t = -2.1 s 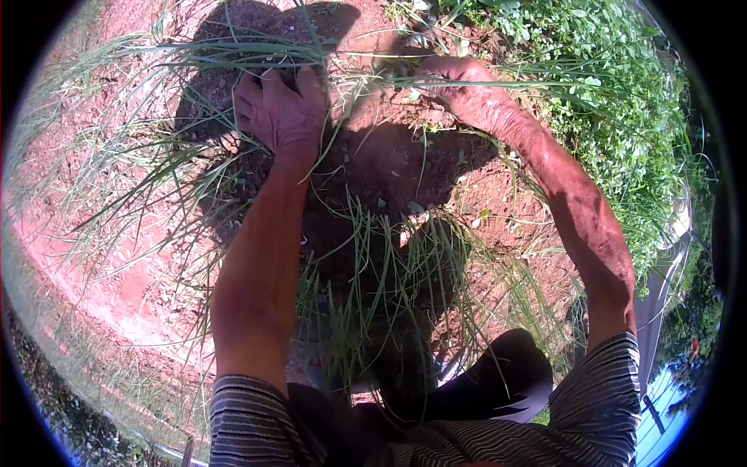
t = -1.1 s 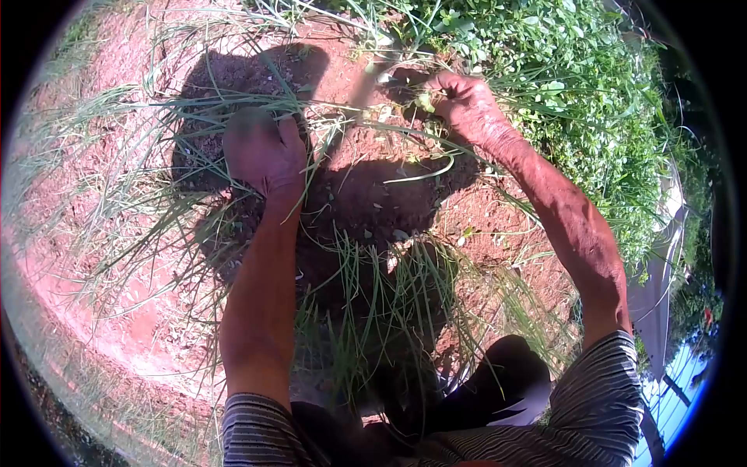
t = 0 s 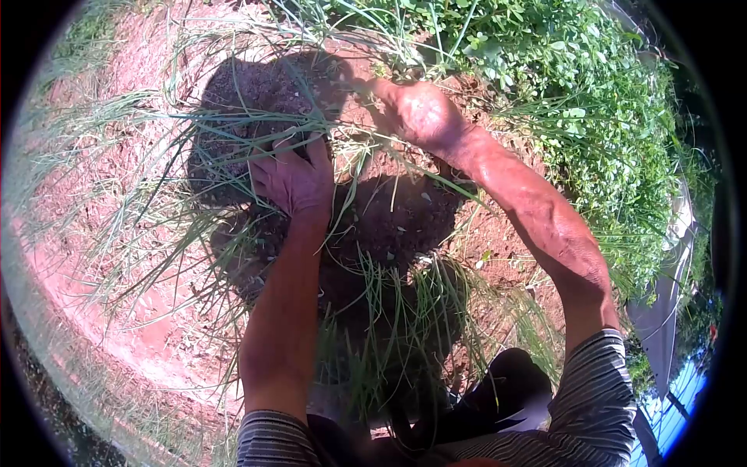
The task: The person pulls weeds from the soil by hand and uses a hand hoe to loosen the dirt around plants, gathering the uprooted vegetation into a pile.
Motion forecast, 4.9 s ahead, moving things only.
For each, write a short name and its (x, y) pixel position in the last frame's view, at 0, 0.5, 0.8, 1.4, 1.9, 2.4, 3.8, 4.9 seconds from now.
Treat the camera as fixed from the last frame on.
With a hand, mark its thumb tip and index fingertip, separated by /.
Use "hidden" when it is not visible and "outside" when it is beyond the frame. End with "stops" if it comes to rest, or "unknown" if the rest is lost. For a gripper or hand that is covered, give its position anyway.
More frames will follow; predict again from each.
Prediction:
small handful of leafy weeds: (431, 60) (417, 49) (389, 66) (401, 32) (400, 26) (485, 16) hidden hidden
right hand: (388, 120)/(388, 103) (418, 56)/(415, 54) (405, 71)/(392, 53) (402, 40)/(408, 30) (415, 40)/(408, 26) (452, 36)/(458, 36) (476, 11)/(483, 12) (460, 75)/(461, 71)

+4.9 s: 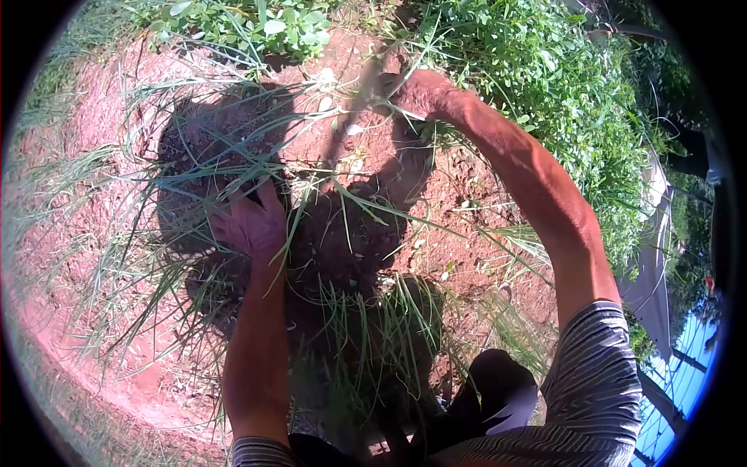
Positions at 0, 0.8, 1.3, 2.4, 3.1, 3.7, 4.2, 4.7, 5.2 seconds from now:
large broadleaf weed clump: hidden hidden hidden (272, 20) (272, 20) outside (291, 5) (288, 6) (234, 24)
right hand: (398, 94)/(400, 89) (431, 72)/(427, 66) (469, 93)/(475, 97) outside (282, 44)/(297, 36) (321, 26)/(325, 25) (291, 35)/(313, 30) (290, 33)/(306, 30) (259, 46)/(276, 32)

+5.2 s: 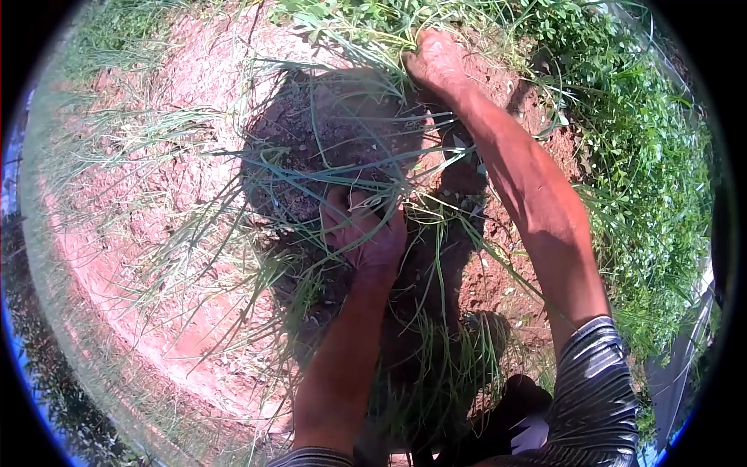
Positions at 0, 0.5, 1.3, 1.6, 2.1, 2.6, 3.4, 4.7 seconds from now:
large broadleaf weed clump: (391, 23) (396, 18) (403, 24) outside hidden hidden hidden hidden
right hand: (404, 53)/(422, 42) (405, 52)/(414, 41) (398, 50)/(412, 53) (486, 20)/(496, 36) (444, 88)/(434, 71) (419, 76)/(401, 69) (408, 80)/(404, 73) (369, 68)/(365, 46)

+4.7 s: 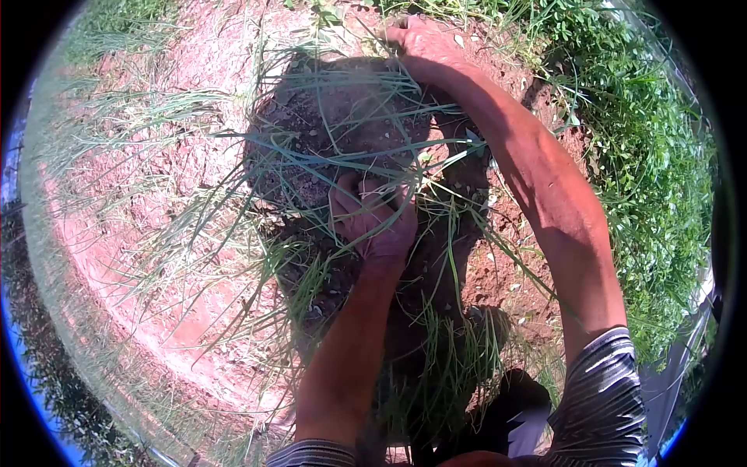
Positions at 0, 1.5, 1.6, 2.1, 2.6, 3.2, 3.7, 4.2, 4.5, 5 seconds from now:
leafy weed sprig: hidden (600, 156) (618, 189) (648, 386) outside (524, 464) (522, 464) (587, 367) hidden hidden
left hand: (402, 190)/(377, 183) (411, 187)/(364, 172) (412, 188)/(369, 171) (410, 208)/(374, 188) (505, 269)/(502, 250) (513, 220)/(504, 209) (522, 300)/(515, 289) (531, 274)/(531, 242) (527, 266)/(524, 239) (539, 279)/(535, 249)
right hand: (385, 56)/(381, 33) (591, 165)/(589, 157) (582, 169)/(579, 156) (554, 413)/(559, 396) (459, 452)/(459, 441) (470, 439)/(470, 428) (483, 443)/(484, 433) (599, 367)/(601, 356) (598, 274)/(598, 269) (609, 255)/(613, 241)

